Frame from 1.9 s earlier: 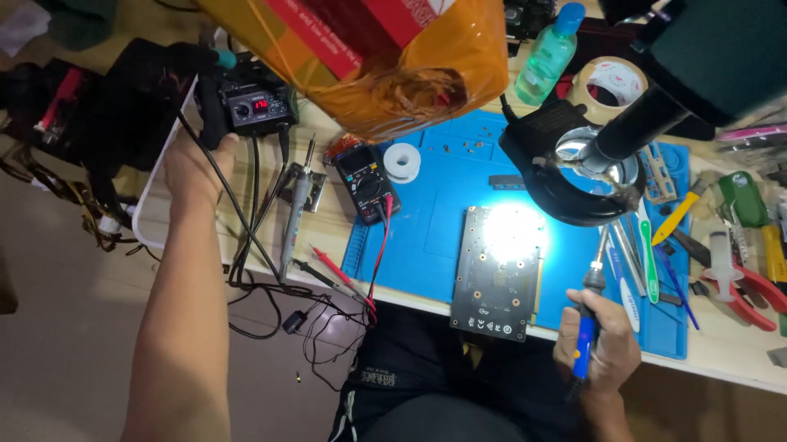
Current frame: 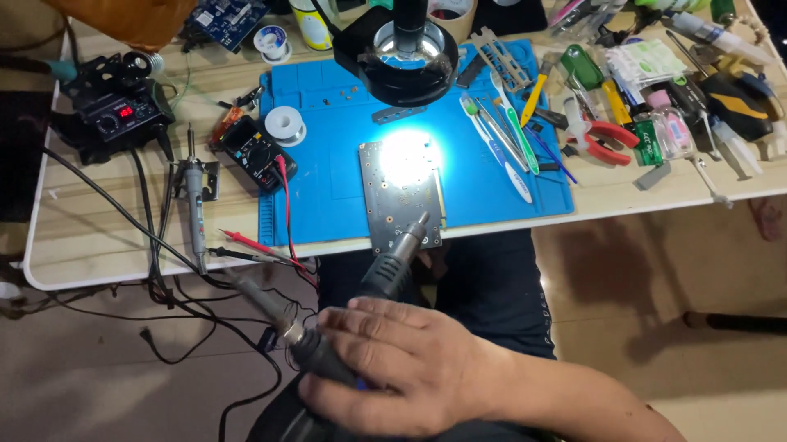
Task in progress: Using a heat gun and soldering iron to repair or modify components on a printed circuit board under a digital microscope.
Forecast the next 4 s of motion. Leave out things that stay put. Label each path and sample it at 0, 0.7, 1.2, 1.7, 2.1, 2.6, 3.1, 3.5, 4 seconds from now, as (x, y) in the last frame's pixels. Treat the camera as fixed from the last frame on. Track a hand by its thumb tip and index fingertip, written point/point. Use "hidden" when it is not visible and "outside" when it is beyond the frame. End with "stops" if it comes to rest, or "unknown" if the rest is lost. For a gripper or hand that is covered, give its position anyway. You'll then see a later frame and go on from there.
black heat gun: hidden (296, 296) (286, 188) (299, 175) (310, 168) (316, 161) (318, 156) (297, 175) (288, 188)
blue soldering iron: (317, 354) (390, 326) (486, 179) (481, 175) (478, 176) (475, 179) (474, 180) (476, 200) (440, 226)
right hand: (327, 400)/(307, 391) (405, 347)/(398, 321) (469, 169)/(464, 157) (461, 161)/(456, 156) (458, 164)/(453, 156) (456, 169)/(450, 158) (455, 173)/(449, 159) (450, 189)/(451, 161) (387, 267)/(433, 202)

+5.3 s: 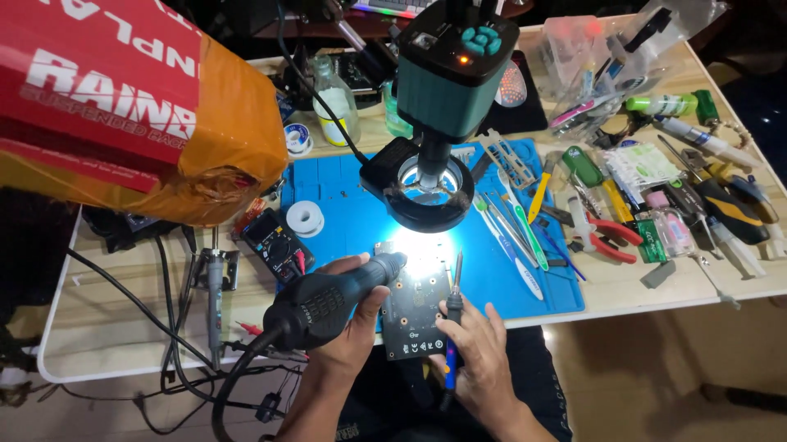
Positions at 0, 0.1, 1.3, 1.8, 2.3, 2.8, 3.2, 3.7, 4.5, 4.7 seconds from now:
black heat gun: (326, 302) (326, 302) (325, 307) (329, 293) (337, 293) (334, 291) (336, 289) (348, 282) stops
blue soldering iron: (453, 334) (453, 333) (505, 274) (499, 283) (496, 285) (494, 283) (490, 282) stops
left hand: (382, 288)/(360, 262) (384, 288)/(359, 262) (387, 286)/(363, 265) (393, 274)/(361, 256) (395, 273)/(367, 247) (397, 269)/(370, 246) (400, 271)/(371, 251) stops
right hand: (426, 354)/(438, 325) (426, 353)/(438, 324) (504, 276)/(489, 241) (473, 274)/(480, 257) (476, 276)/(477, 264) (474, 274)/(476, 262) (469, 273)/(472, 261) (469, 279)/(469, 266) stops

